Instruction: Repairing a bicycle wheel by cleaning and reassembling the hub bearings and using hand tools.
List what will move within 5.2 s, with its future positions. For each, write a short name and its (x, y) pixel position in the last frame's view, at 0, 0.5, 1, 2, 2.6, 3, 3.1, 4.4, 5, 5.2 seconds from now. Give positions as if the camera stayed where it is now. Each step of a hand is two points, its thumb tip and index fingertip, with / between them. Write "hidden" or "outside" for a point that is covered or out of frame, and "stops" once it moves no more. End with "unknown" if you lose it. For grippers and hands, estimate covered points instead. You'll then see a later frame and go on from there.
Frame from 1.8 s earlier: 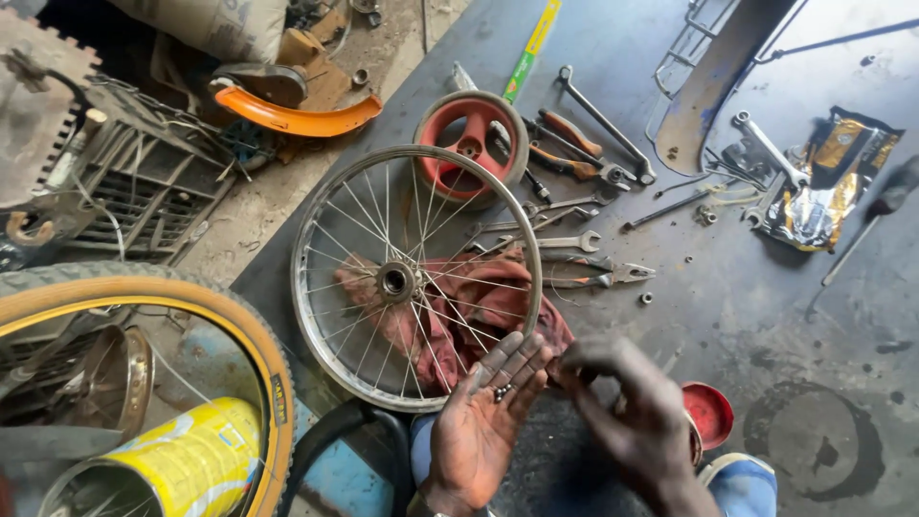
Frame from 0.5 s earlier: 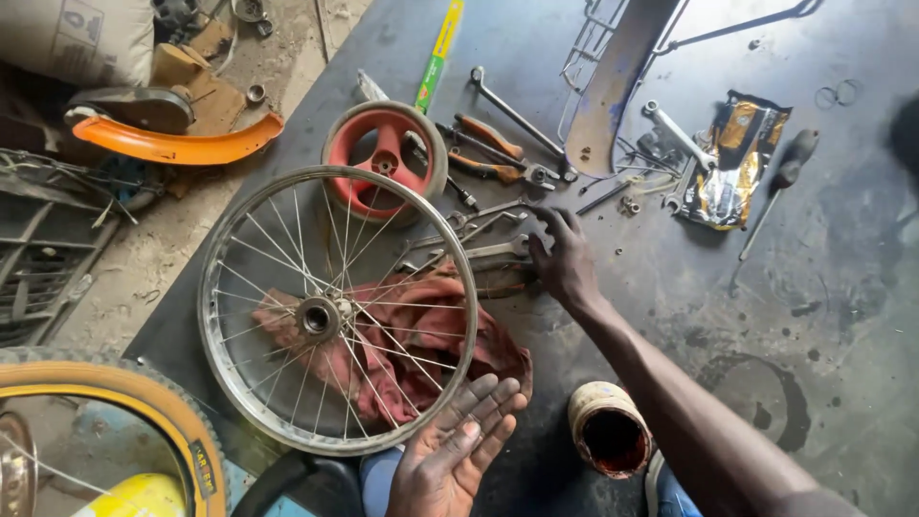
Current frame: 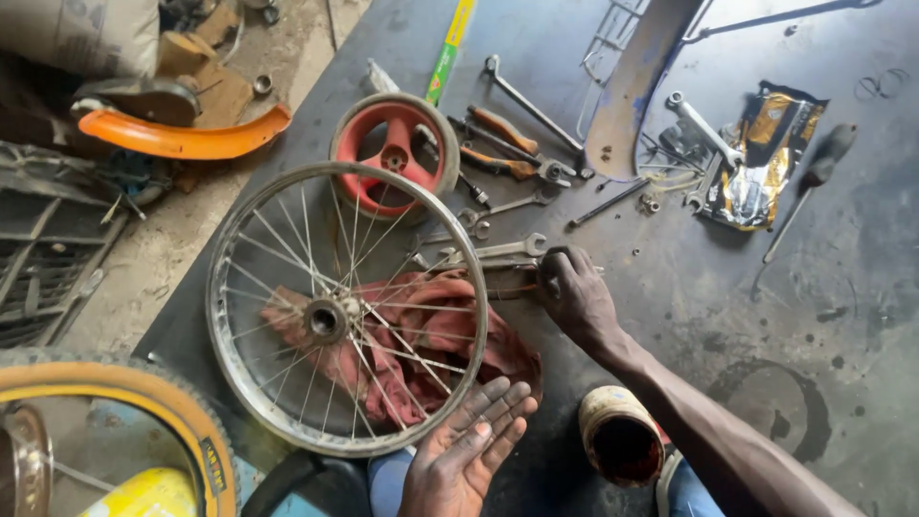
combination pliers with worn black-orange handles: (517, 279) (517, 279) (565, 278) (560, 273) (547, 288) stops
long silver ring spanner: (457, 258) (532, 227) (530, 194) stops
left hand: (487, 427)/(503, 392) (491, 431)/(504, 394) (484, 427)/(500, 392) (479, 437)/(495, 393) (450, 442)/(460, 396) (441, 450)/(453, 403) (443, 452)/(456, 404) (453, 466)/(465, 414) (447, 457)/(463, 412) (449, 455)/(465, 410)
right hand: (540, 279)/(548, 270) (589, 221)/(589, 221) (514, 295)/(512, 269) (480, 268)/(484, 264) (510, 370)/(509, 360) (530, 352)/(528, 340) (526, 360)/(526, 348) (516, 368)/(517, 369) (517, 369)/(509, 349) (518, 363)/(519, 358)

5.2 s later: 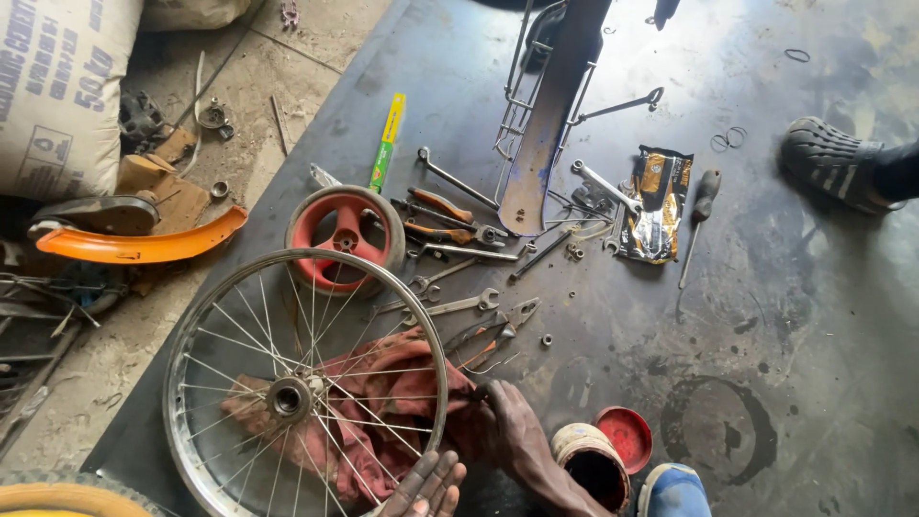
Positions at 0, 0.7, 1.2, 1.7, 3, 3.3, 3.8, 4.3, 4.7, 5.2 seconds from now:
spoked bicycle wheel rim: (304, 393) (304, 393) (304, 393) (304, 393) (304, 393) (304, 393) (304, 393) (307, 394) (279, 397) (271, 392)
red rag: (369, 411) (369, 412) (375, 415) (377, 413) (355, 431) (355, 431) (355, 431) (357, 417) (376, 420) (377, 423)
steel ball bearings: hidden hidden hidden hidden (413, 494) (434, 485) (434, 490) hidden hidden hidden
left hand: (423, 510)/(433, 460) (422, 511)/(432, 464) (425, 513)/(434, 464) (433, 511)/(439, 460) (397, 480)/(421, 427) (416, 459)/(446, 415) (414, 466)/(446, 421) (381, 467)/(414, 463) (368, 498)/(409, 501) (325, 506)/outside
right hand: (480, 408)/(480, 403) (472, 417)/(473, 406) (480, 413)/(474, 395) (485, 408)/(488, 410) (510, 427)/(495, 405) (474, 479)/(449, 452) (543, 405)/(527, 386) (471, 415)/(465, 397) (390, 436)/(403, 386) (423, 419)/(419, 361)

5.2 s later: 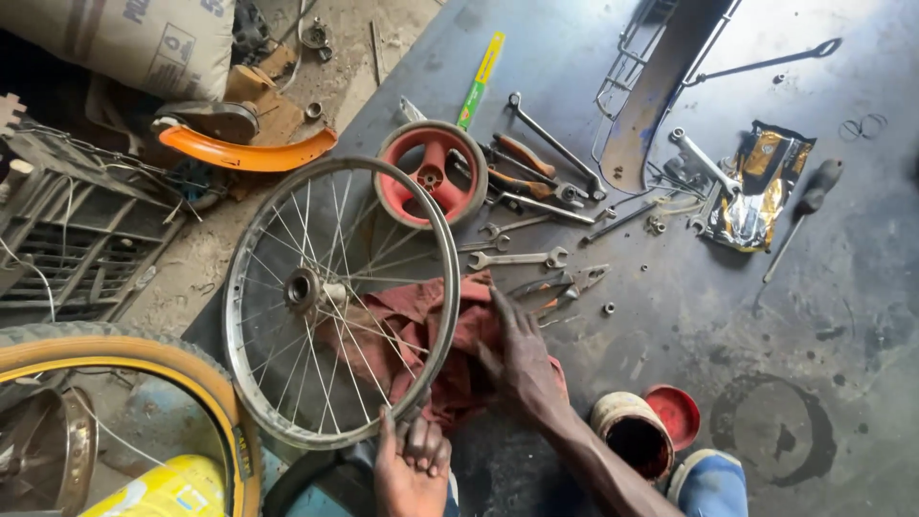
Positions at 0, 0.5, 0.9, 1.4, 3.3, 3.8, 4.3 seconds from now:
spoked bicycle wheel rim: (340, 302) (342, 282) (336, 283) (337, 277) hidden hidden (339, 275)
red rag: (438, 345) (464, 379) stops
combination pliers with worn black-orange handles: (561, 289) (561, 289) (574, 280) (593, 336) (562, 353) stops
left hand: (382, 407)/(409, 428) (405, 373)/(418, 404) (406, 371)/(416, 406) (425, 376)/(449, 366) unknown
right hand: (480, 349)/(484, 295) (492, 450)/(496, 432) (528, 322)/(504, 283) (528, 380)/(524, 358) (506, 383)/(479, 391) (509, 384)/(484, 391) (537, 375)/(504, 380)

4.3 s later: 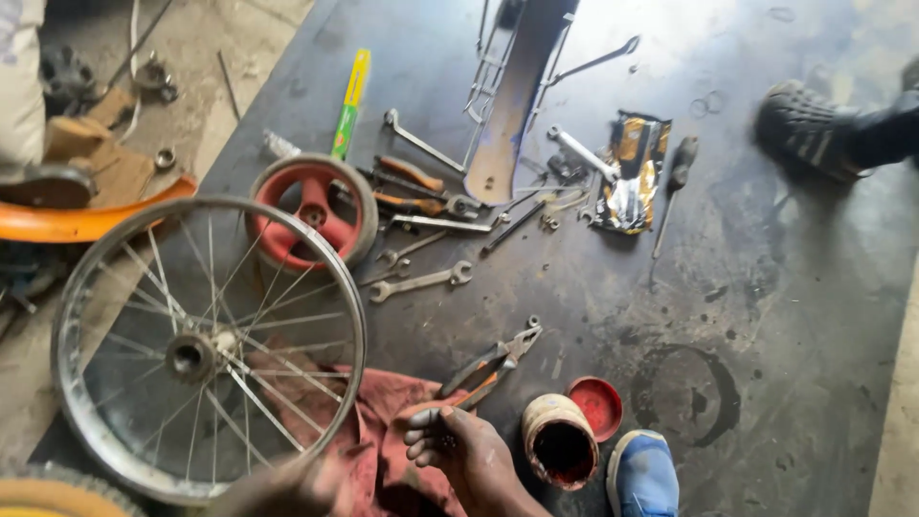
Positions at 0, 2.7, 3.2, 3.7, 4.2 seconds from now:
small red plastic wheel: (312, 213) (312, 213) (309, 214) (352, 239) (456, 268)
long silver ring spanner: (442, 224) (391, 232) hidden hidden hidden
left hand: (330, 426)/(346, 432) (375, 441)/(392, 410) unknown
right hand: (444, 410)/(412, 423) (367, 236)/(364, 209) (345, 217)/(359, 189) (376, 247)/(398, 211) (494, 298)/(506, 228)

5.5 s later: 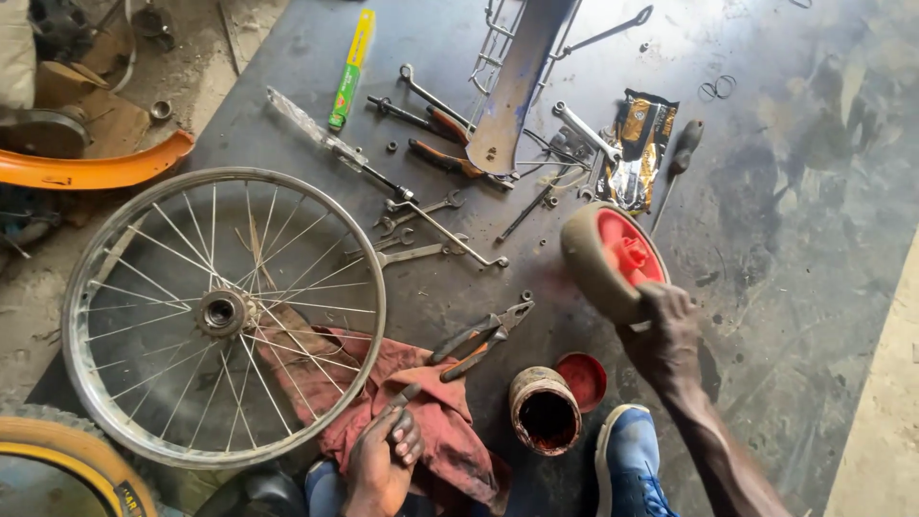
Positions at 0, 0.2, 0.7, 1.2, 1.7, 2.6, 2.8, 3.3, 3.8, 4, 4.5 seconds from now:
small red plastic wheel: (617, 263) (609, 273) (687, 252) (684, 277) stops
steel ball bearings: hidden hidden hidden (421, 422) (414, 421) (369, 436) (356, 425) (343, 423) stops
left hand: (403, 411)/(417, 388) (402, 411)/(416, 389) (404, 414)/(419, 390) (418, 399)/(440, 376) (414, 401)/(434, 380) (360, 418)/(383, 390) (342, 409)/(374, 375) (310, 403)/(365, 370) (296, 406)/(357, 368) stops
right hand: (616, 319)/(635, 290) (616, 327)/(618, 303) (687, 299)/(711, 289) (621, 301)/(622, 293) (587, 293)/(589, 285) (407, 318)/(406, 306) (397, 315)/(402, 315) (405, 333)/(405, 321) (382, 376)/(375, 364) (389, 377)/(389, 369) (402, 398)/(396, 373)

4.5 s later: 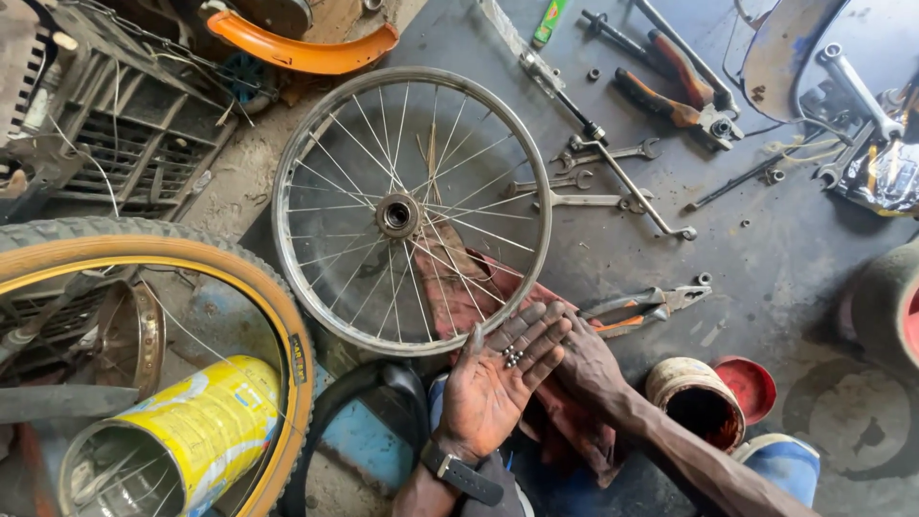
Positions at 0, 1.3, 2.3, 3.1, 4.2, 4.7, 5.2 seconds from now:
red rag: (538, 371) (539, 367) (547, 355) (550, 346) (541, 350) (546, 413) (546, 413)
steel ball bearings: (513, 356) (515, 358) (519, 366) (518, 365) (519, 368) (525, 380) (515, 483)
left hand: (478, 328)/(538, 311) (480, 327)/(545, 314) (488, 334)/(547, 320) (488, 334)/(543, 321) (492, 337)/(546, 324) (496, 344)/(555, 330) (492, 407)/(621, 407)
right hand: (539, 348)/(538, 322) (544, 337)/(543, 334) (558, 318)/(566, 310) (565, 331)/(563, 327) (567, 339)/(561, 304) unknown

